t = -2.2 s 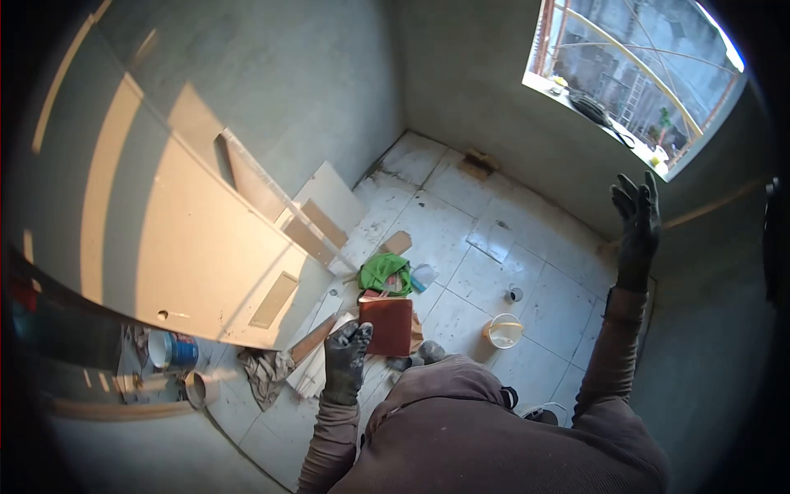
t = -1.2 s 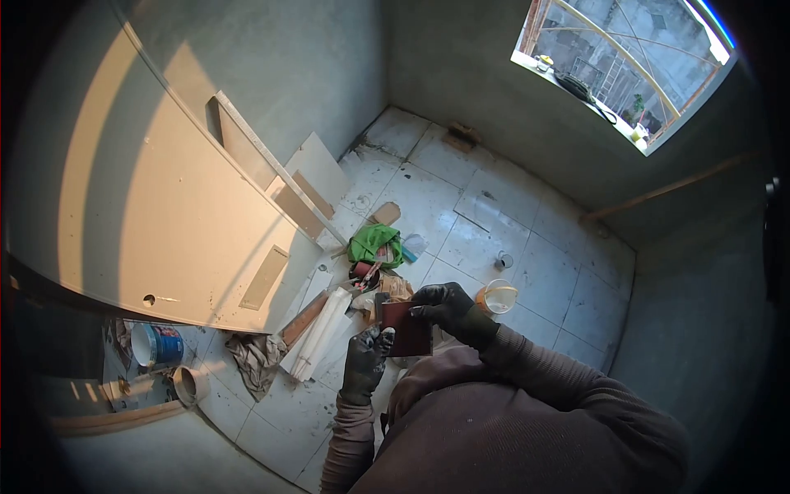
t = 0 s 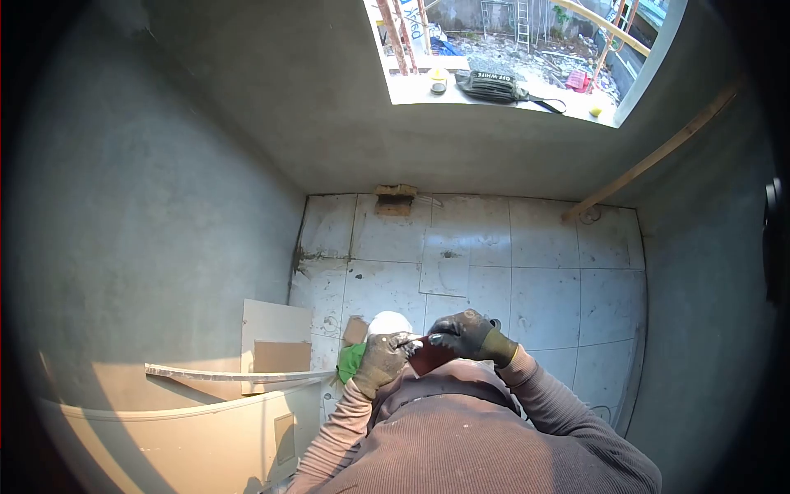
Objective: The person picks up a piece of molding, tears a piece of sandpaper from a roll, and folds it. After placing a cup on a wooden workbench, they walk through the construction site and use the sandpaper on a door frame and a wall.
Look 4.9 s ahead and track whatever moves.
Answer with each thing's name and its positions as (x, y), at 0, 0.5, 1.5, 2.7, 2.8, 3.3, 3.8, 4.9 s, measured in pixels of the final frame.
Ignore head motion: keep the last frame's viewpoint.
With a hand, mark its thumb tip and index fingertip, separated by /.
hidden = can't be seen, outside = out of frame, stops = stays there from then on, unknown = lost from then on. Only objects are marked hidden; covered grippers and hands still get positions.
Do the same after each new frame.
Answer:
reddish-brown sandpaper: (431, 354) (459, 216) (459, 226) (434, 260) (438, 260) (443, 260) (438, 270) (482, 338)
small jar with yellow lid: (438, 82) (438, 82) (441, 82) (486, 267) (485, 274) stops
left hand: (416, 344)/(417, 337) (453, 201)/(459, 197) (440, 88)/(449, 78) (480, 267)/(492, 266) (481, 274)/(493, 274) (481, 282)/(495, 283) (475, 273)/(481, 273) (479, 326)/(485, 333)
right hand: (436, 336)/(433, 330) (477, 211)/(476, 215) (474, 232)/(470, 242) (440, 268)/(436, 272) (443, 268)/(439, 270) (446, 268)/(443, 268) (442, 279)/(437, 281) (403, 411)/(405, 407)

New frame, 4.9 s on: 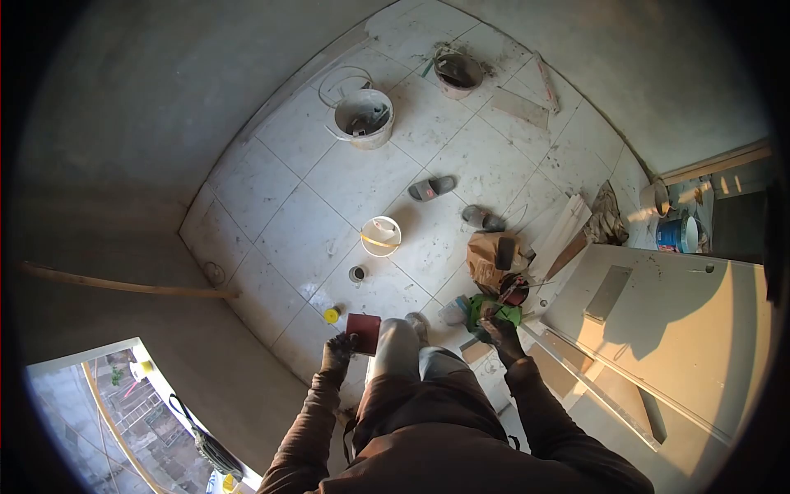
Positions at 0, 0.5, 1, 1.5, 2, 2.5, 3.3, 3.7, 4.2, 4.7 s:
reddish-brown sandpaper: (362, 333) (345, 301) (428, 115) (610, 83) (670, 115) (704, 146) (729, 181) (751, 143) (754, 166) (753, 162)
left hand: (357, 349)/(357, 335) (342, 306)/(339, 310) (424, 112)/(420, 120) (604, 73)/(601, 78) (663, 105)/(665, 110) (699, 143)/(701, 149) (730, 174)/(728, 174) (749, 141)/(751, 139) (756, 167)/(757, 161) (755, 166)/(757, 159)
right hand: (484, 325)/(479, 323) (531, 320)/(526, 322) (573, 240)/(567, 241) (619, 80)/(615, 76) (675, 114)/(677, 115) (710, 151)/(711, 152) (720, 228)/(717, 225) (718, 247)/(712, 245) (714, 243)/(713, 247) (704, 234)/(702, 239)

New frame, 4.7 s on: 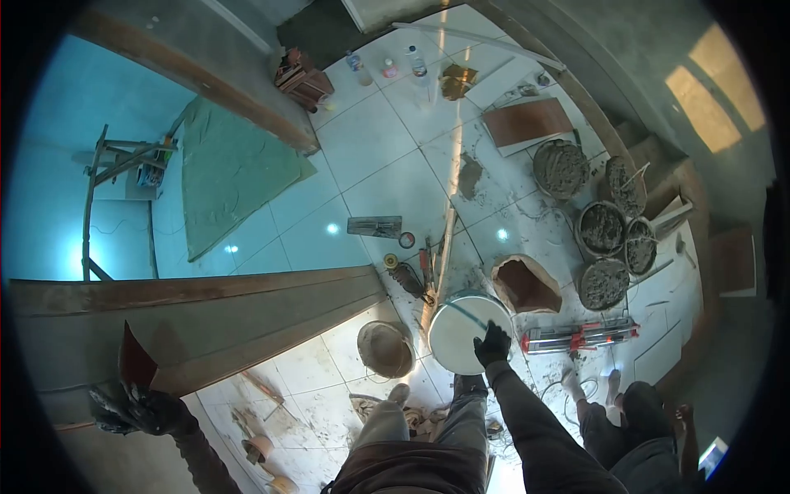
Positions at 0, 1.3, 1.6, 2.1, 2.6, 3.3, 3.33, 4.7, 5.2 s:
reddish-brown sandpaper: (136, 361) (176, 372) (183, 372) (194, 172) (189, 196) (189, 282) (188, 286) hidden (103, 247)
large blue paint bucket with white inside: (469, 333) (464, 195) (490, 92) (429, 98) (304, 127) (222, 177) (219, 178) hidden (199, 178)
left hand: (140, 390)/(113, 377) (175, 396)/(160, 383) (186, 396)/(169, 386) (189, 191)/(185, 190) (184, 208)/(183, 210) (186, 290)/(189, 291) (184, 294)/(188, 295) unknown
right hand: (471, 342)/(488, 325) (437, 49)/(419, 92) outside (360, 26)/(371, 42) (230, 90)/(236, 97) (156, 164)/(160, 165) (155, 166)/(158, 167) unknown

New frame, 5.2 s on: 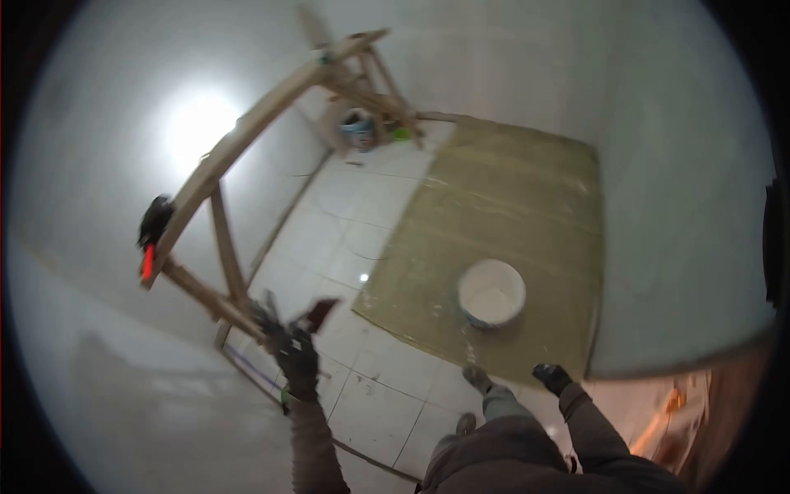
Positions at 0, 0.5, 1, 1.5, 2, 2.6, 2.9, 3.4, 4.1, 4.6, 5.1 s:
reddish-brown sandpaper: (318, 315) (498, 408) (645, 448) (687, 455) hidden hidden hidden hidden hidden outside outside
left hand: (291, 331)/(279, 317) (488, 400)/(495, 398) (651, 441)/(650, 441) (663, 403)/(663, 401) (685, 463)/(683, 464) unknown
right hand: (534, 378)/(529, 373) outside outside outside outside outside outside outside outside outside outside

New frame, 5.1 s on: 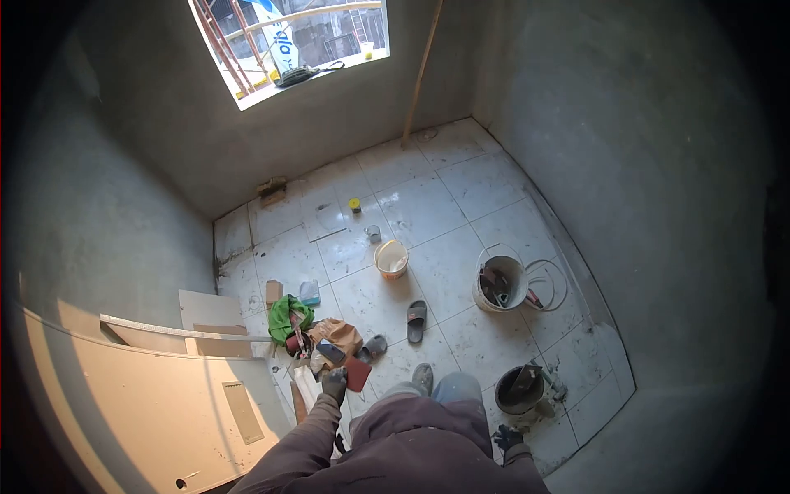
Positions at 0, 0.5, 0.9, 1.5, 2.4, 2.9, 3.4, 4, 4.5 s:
reddish-brown sandpaper: (355, 374) (378, 293) (382, 264) (324, 141) (307, 96) (351, 137) (439, 149) (510, 188) (525, 234)
plastic cup of yellow drink with red straw: (367, 51) (367, 51) (367, 51) (367, 51) (363, 49) (335, 45) (326, 66) (382, 132) (397, 248)
left hand: (346, 373)/(345, 372) (370, 294)/(369, 295) (381, 272)/(375, 270) (317, 140)/(318, 144) (302, 96)/(303, 98) (347, 141)/(349, 141) (445, 150)/(446, 150) (520, 189)/(515, 183) (533, 234)/(529, 230)
right hand: (502, 425)/(497, 425) (520, 302)/(520, 298) (508, 166)/(506, 165) (381, 53)/(387, 42) (366, 49)/(361, 43) (340, 45)/(327, 41) (332, 65)/(311, 66) (387, 126)/(368, 139) (404, 235)/(384, 262)

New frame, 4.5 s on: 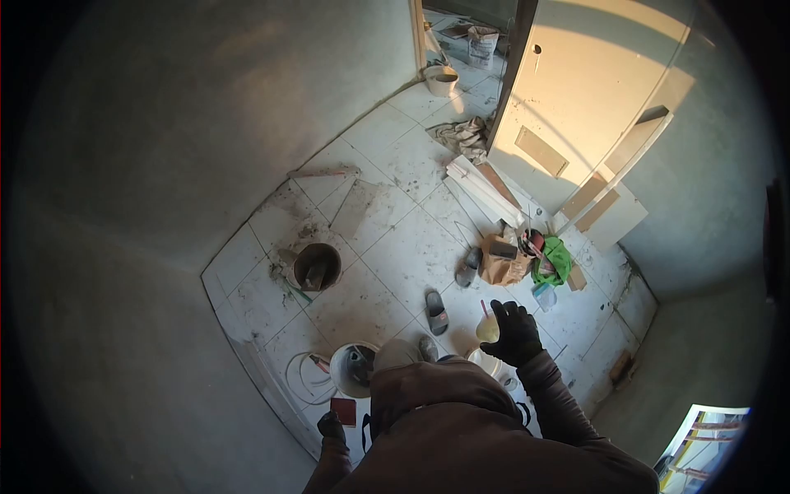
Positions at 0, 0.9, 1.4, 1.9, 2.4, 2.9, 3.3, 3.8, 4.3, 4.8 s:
reddish-brown sandpaper: (343, 411) (331, 110) (371, 106) (419, 46) (444, 8) outside outside outside (368, 17) hidden
plastic cup of yellow drink with red straw: (489, 329) (434, 75) (460, 26) (479, 5) outside outside outside outside outside (262, 20)
left hand: (334, 412)/(338, 415) (325, 105)/(323, 114) (372, 103)/(366, 108) (414, 44)/(413, 46) (439, 7)/(440, 7) outside outside outside (372, 15)/(369, 17) (333, 39)/(333, 41)
right hand: (486, 346)/(496, 306) (429, 76)/(438, 58) (455, 26)/(464, 15) (476, 4)/outside outside outside outside outside outside (265, 15)/(254, 17)

